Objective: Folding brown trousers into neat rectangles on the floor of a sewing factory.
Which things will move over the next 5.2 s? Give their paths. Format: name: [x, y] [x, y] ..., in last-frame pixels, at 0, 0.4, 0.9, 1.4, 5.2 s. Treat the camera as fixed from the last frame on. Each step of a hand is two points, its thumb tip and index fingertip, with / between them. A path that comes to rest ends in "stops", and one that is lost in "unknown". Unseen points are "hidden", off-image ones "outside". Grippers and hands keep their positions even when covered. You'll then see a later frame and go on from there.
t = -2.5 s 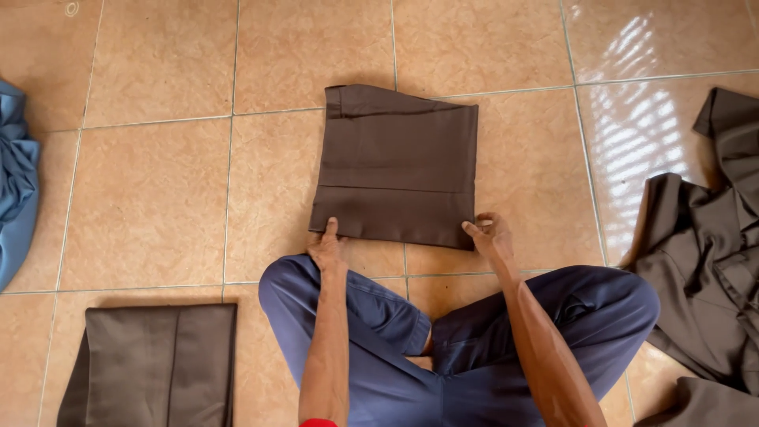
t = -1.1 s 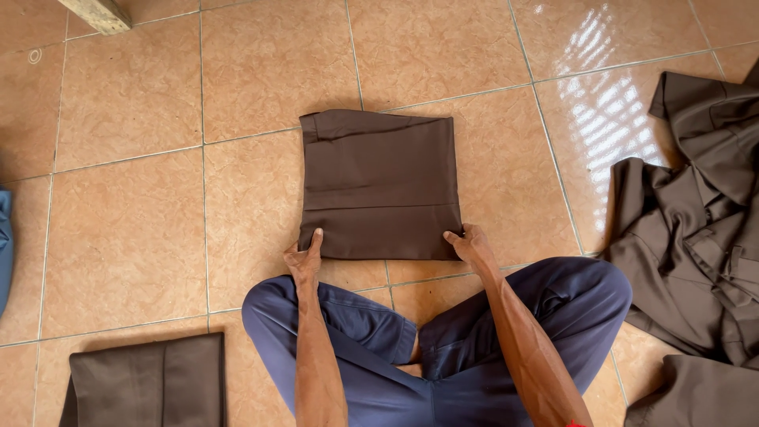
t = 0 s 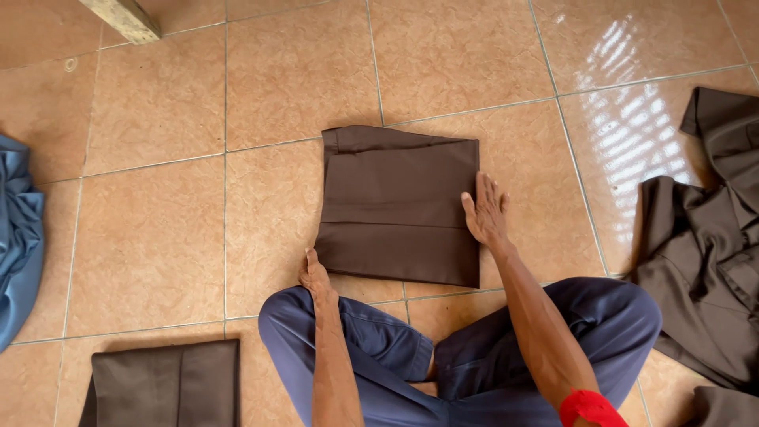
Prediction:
brown trousers: [400, 208] [396, 211] [436, 268] [386, 328] hidden
left hand: [311, 242]/[315, 250] [330, 259]/[333, 262] [333, 322]/[344, 329] outside [292, 305]/[287, 304]
right hand: [466, 193]/[479, 174] [463, 260]/[478, 257] [547, 261]/[549, 266] [474, 238]/[457, 224] [484, 314]/[488, 316]

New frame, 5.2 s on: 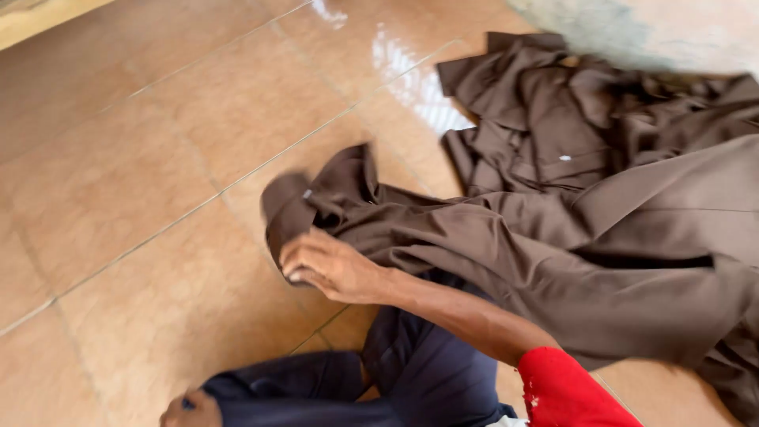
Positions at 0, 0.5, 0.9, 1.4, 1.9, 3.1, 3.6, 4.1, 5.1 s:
brown trousers: [522, 255] [416, 238] [414, 245] [324, 193] [320, 222] [309, 215] [313, 220] [300, 212] [308, 217]
left hand: [189, 393]/[184, 396] [312, 300]/[295, 296] [309, 301]/[293, 298] [217, 353]/[191, 357] [361, 320]/[356, 309] [249, 345]/[224, 332] [197, 349]/[136, 378] [229, 345]/[222, 356] [238, 363]/[248, 344]
right hand: [296, 274]/[291, 273] [498, 259]/[515, 212] [531, 193]/[528, 182] [431, 108]/[425, 96] [316, 316]/[302, 284] [302, 306]/[281, 308] [303, 312]/[279, 293] [287, 348]/[269, 310] [306, 357]/[296, 355]

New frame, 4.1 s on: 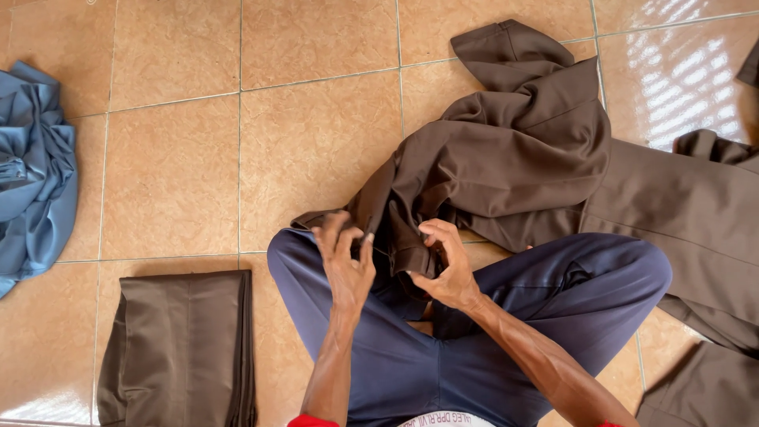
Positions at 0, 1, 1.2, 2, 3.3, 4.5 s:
brown trousers: [510, 160] [511, 169] [509, 164] [496, 180] [420, 32] [469, 173]
left hand: [371, 232]/[362, 236] [370, 251]/[387, 242] [381, 252]/[376, 222] [249, 206]/[260, 183] [196, 85]/[177, 54] [287, 228]/[290, 217]
right hand: [411, 268]/[419, 228] [416, 285]/[411, 277] [422, 259]/[412, 248] [424, 204]/[423, 200] [632, 105]/[637, 73] [466, 260]/[455, 250]

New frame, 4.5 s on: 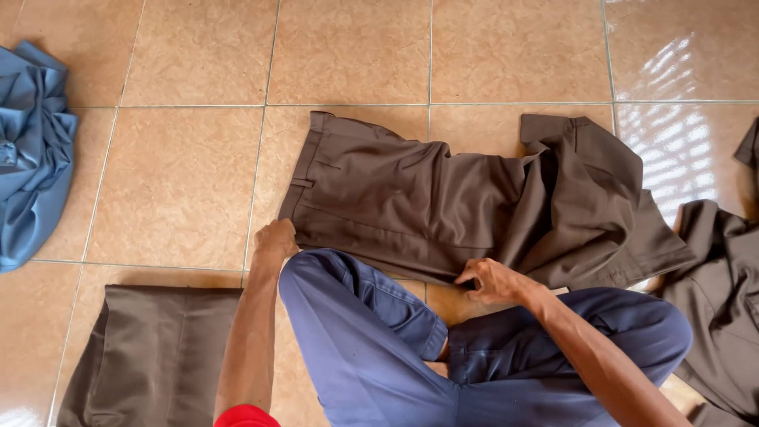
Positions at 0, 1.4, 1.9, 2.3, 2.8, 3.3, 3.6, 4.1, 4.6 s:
brown trousers: [474, 208] [473, 204] [473, 200] [462, 204] [457, 211] [458, 210] [458, 208] [414, 224] [453, 135]
left hand: [288, 250]/[291, 239] [340, 128]/[313, 128] [327, 129]/[292, 125] [287, 227]/[265, 232] [283, 230]/[278, 236] [289, 228]/[276, 234] [284, 210]/[283, 214] [159, 135]/[155, 151] [203, 63]/[198, 86]
right hand: [470, 294]/[459, 283] [506, 185]/[523, 164] [506, 181]/[525, 162] [452, 278]/[452, 270] [469, 284]/[460, 284] [458, 297]/[459, 286] [470, 276]/[474, 279] [588, 223]/[588, 210] [627, 135]/[615, 116]

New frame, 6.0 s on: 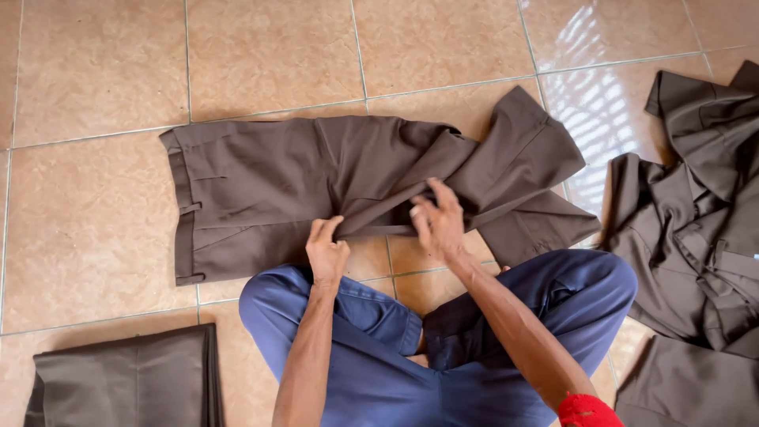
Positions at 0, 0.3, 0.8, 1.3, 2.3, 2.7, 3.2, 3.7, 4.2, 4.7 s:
left hand: [339, 244]/[344, 219] [343, 238]/[344, 216] [337, 239]/[336, 217] [337, 235]/[341, 209] [317, 234]/[314, 214] [309, 235]/[308, 216] [307, 233]/[306, 217] stops
right hand: [415, 209]/[416, 200] [464, 203]/[488, 176] [517, 207]/[526, 217] [457, 139]/[459, 139] [480, 147]/[496, 140] [555, 27]/[539, 5] [546, 212]/[550, 211] [582, 198]/[588, 201] [587, 168]/[592, 171] [555, 190]/[570, 190]

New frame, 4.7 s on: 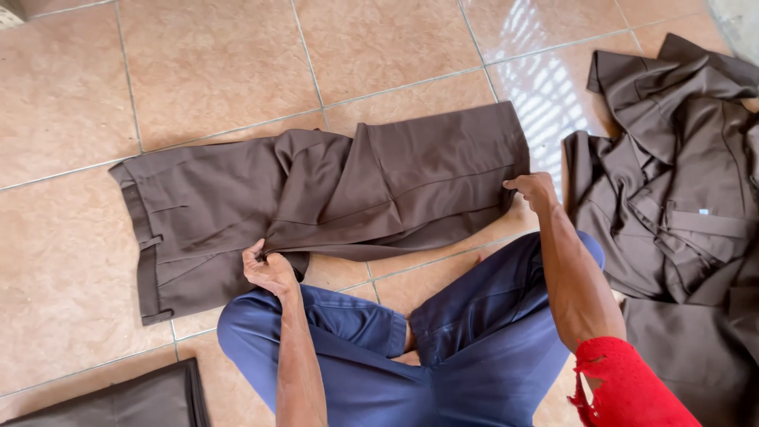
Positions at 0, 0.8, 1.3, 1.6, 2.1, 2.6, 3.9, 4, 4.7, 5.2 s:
brown trousers: [326, 196] [324, 194] [297, 100] [325, 205] [314, 212] [306, 207] [310, 208] [310, 207] [313, 213] [321, 213]
left hand: [268, 258]/[266, 241] [238, 246]/[244, 226] [130, 248]/[127, 237] [221, 288]/[228, 274] [271, 278]/[260, 260] [323, 268]/[316, 259] [310, 286]/[308, 282] [310, 286]/[309, 283] [340, 270]/[338, 253] [362, 216]/[350, 195]
right hand: [510, 184]/[524, 183] [538, 149]/[558, 150] [589, 10]/outside [501, 173]/[509, 171] [488, 182]/[500, 179] [486, 180]/[492, 182] [488, 197]/[496, 186] [487, 196]/[496, 185] [485, 186]/[496, 180] [491, 182]/[500, 183]

